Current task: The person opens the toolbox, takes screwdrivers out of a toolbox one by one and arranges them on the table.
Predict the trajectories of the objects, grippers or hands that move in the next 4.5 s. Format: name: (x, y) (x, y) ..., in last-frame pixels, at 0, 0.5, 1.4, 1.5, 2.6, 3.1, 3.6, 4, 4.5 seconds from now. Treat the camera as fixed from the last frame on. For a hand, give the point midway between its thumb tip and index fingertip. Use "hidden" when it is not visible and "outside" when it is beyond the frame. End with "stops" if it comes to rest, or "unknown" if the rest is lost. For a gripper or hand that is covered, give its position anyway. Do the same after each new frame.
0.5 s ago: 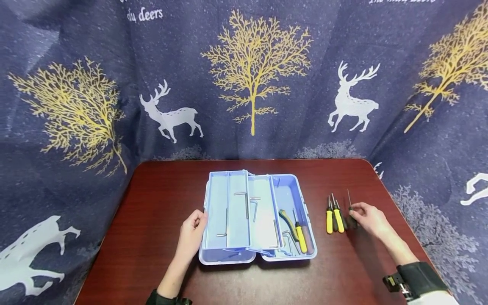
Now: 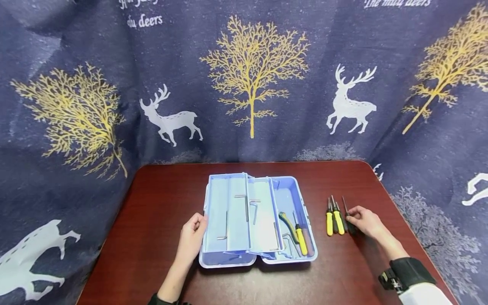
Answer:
right hand: (348, 216) (347, 216) (348, 216) (348, 215) (266, 216) (252, 227) (253, 222) (252, 218) (252, 213)

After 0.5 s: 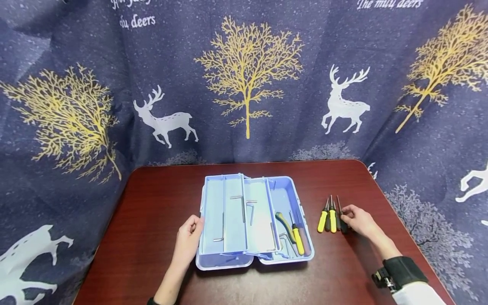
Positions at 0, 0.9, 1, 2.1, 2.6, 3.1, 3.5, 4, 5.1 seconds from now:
yellow screwdriver with black collar: hidden hidden hidden hidden hidden (249, 219) (249, 216) (249, 212) (259, 210)
right hand: (342, 215) (343, 215) (343, 214) (262, 216) (249, 228) (249, 223) (249, 218) (248, 214) (267, 220)

